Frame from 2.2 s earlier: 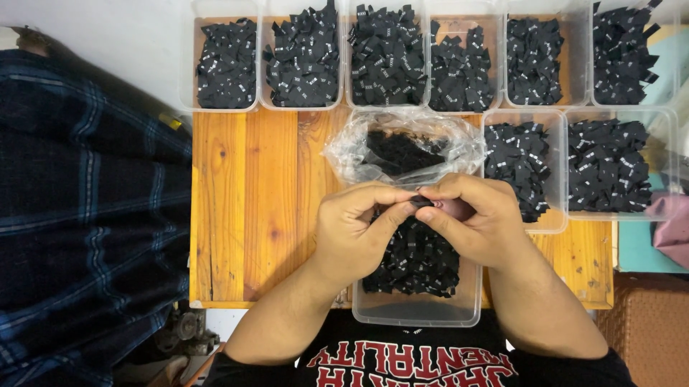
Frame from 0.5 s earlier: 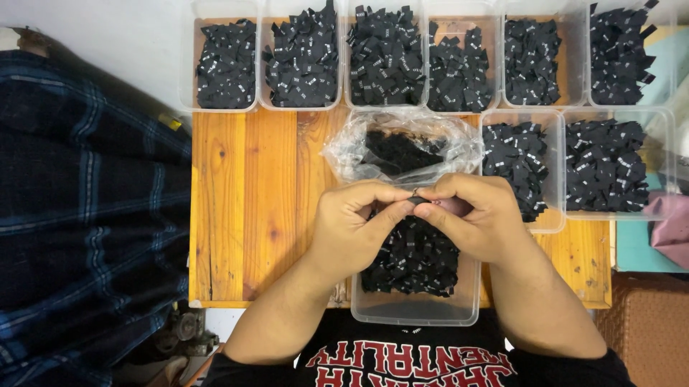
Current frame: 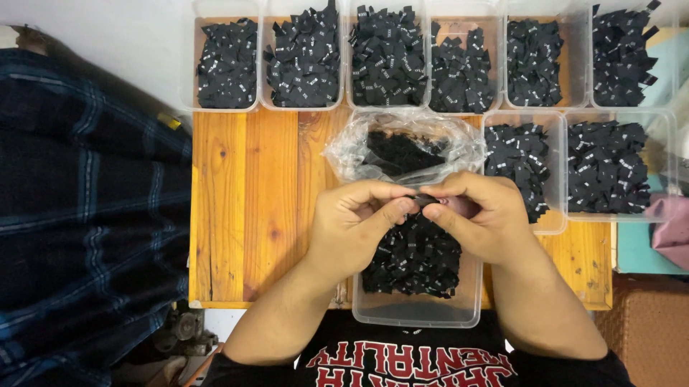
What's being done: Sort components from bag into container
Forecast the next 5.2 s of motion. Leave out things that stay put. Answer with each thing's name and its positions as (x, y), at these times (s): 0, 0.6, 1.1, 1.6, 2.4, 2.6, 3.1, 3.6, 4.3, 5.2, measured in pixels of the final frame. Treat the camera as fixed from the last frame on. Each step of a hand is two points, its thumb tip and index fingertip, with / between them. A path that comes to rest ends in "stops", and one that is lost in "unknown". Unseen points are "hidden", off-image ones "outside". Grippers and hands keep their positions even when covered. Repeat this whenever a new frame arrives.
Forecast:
pink-handled thread snips: (444, 202) (439, 204) (444, 202) (441, 203) (453, 193) (452, 193) (474, 194) (465, 195) (465, 197) (437, 201)
small black fabric label: (415, 198) (414, 199) (417, 198) (415, 199) (407, 187) (405, 188) (420, 194) (423, 198) (422, 195) (402, 190)
left hand: (412, 199)/(414, 189) (415, 201)/(415, 195) (417, 200)/(418, 195) (416, 201)/(415, 198) (409, 190)/(410, 185) (408, 189)/(410, 185) (423, 201)/(411, 167) (417, 200)/(417, 173) (420, 197)/(421, 188) (400, 190)/(401, 177)
right hand: (424, 207)/(429, 196) (419, 209)/(424, 196) (425, 205)/(430, 195) (420, 207)/(425, 197) (431, 199)/(433, 175) (433, 197)/(434, 173) (440, 192)/(436, 185) (430, 193)/(428, 190) (429, 190)/(427, 189) (430, 211)/(426, 188)

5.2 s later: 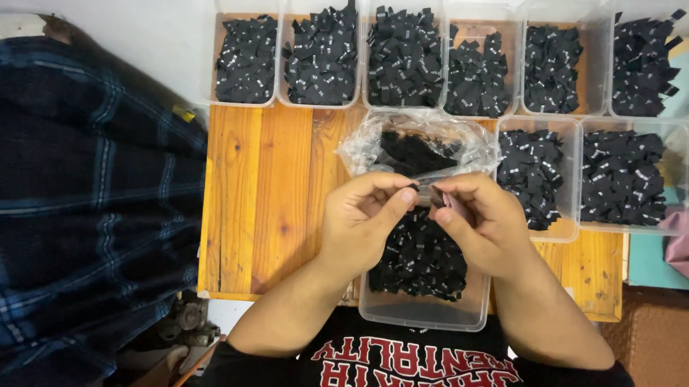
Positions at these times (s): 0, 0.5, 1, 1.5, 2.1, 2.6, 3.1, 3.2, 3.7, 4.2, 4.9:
left hand: (411, 187)/(412, 175) (409, 192)/(411, 186) (410, 195)/(412, 189) (413, 196)/(414, 189) (413, 196)/(414, 189) (410, 193)/(412, 186) (414, 194)/(416, 187) stops
right hand: (440, 210)/(436, 187) (430, 211)/(436, 197) (425, 213)/(430, 200) (425, 212)/(430, 201) (426, 210)/(431, 199) (431, 208)/(435, 197) (428, 209)/(434, 196) (428, 210)/(434, 197) (428, 208)/(432, 197) (428, 207)/(432, 196) (431, 203)/(431, 192)

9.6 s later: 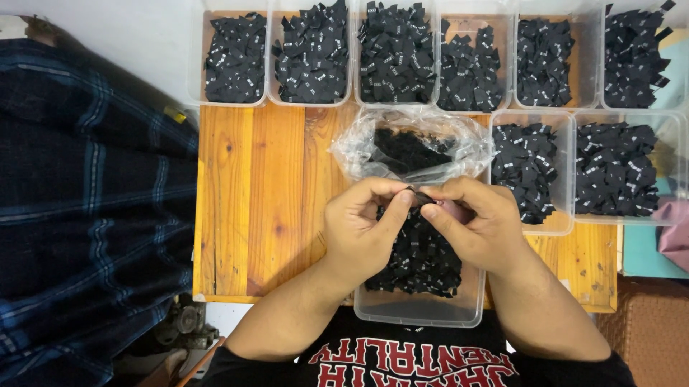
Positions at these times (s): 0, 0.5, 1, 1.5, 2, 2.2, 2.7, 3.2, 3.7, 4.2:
pink-handled thread snips: (439, 202) (438, 201) (439, 201) (440, 201) (440, 202) (440, 202) (445, 192) (461, 197) (467, 203) (484, 190)
left hand: (408, 191)/(411, 185) (416, 193)/(416, 184) (416, 191)/(416, 184) (419, 194)/(417, 188) (420, 194)/(419, 191) (418, 193)/(419, 187) (399, 189)/(411, 173) (406, 198)/(421, 170) (419, 195)/(418, 178) (382, 98)/(379, 78)
right hand: (424, 204)/(425, 195) (423, 202)/(425, 193) (425, 201)/(425, 193) (424, 200)/(425, 192) (423, 199)/(425, 196) (424, 199)/(426, 195) (431, 193)/(428, 171) (426, 196)/(429, 183) (432, 198)/(434, 189) (457, 184)/(463, 154)

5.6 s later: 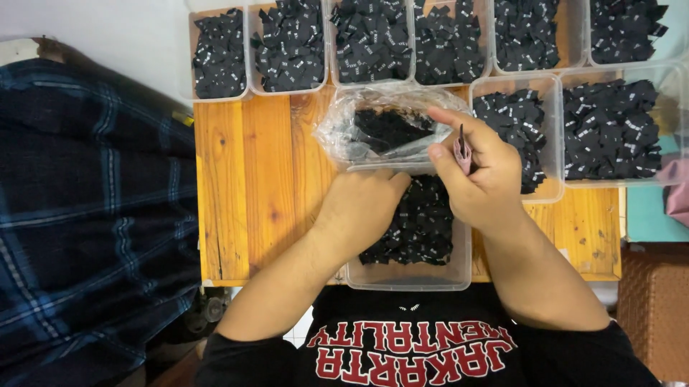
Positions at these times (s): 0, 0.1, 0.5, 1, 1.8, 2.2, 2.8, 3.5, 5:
pink-handled thread snips: (463, 152) (463, 151) (464, 153) (463, 153) (447, 157) (455, 149) (460, 140) (452, 151) (418, 156)
small black fabric label: hidden hidden hidden hidden (401, 148) (407, 148) (407, 145) (406, 149) (385, 143)
left hand: (388, 187)/(396, 191) (393, 192)/(398, 195) (401, 209)/(399, 210) (393, 207)/(397, 212) (399, 154)/(397, 140) (396, 149)/(396, 141) (388, 145)/(391, 142) (399, 150)/(397, 136) (379, 144)/(382, 138)
right hand: (438, 143)/(435, 113) (438, 143)/(437, 113) (438, 146)/(435, 115) (437, 146)/(433, 118) (414, 162)/(412, 141) (421, 147)/(421, 143) (426, 142)/(427, 140) (418, 152)/(418, 148) (411, 160)/(400, 153)

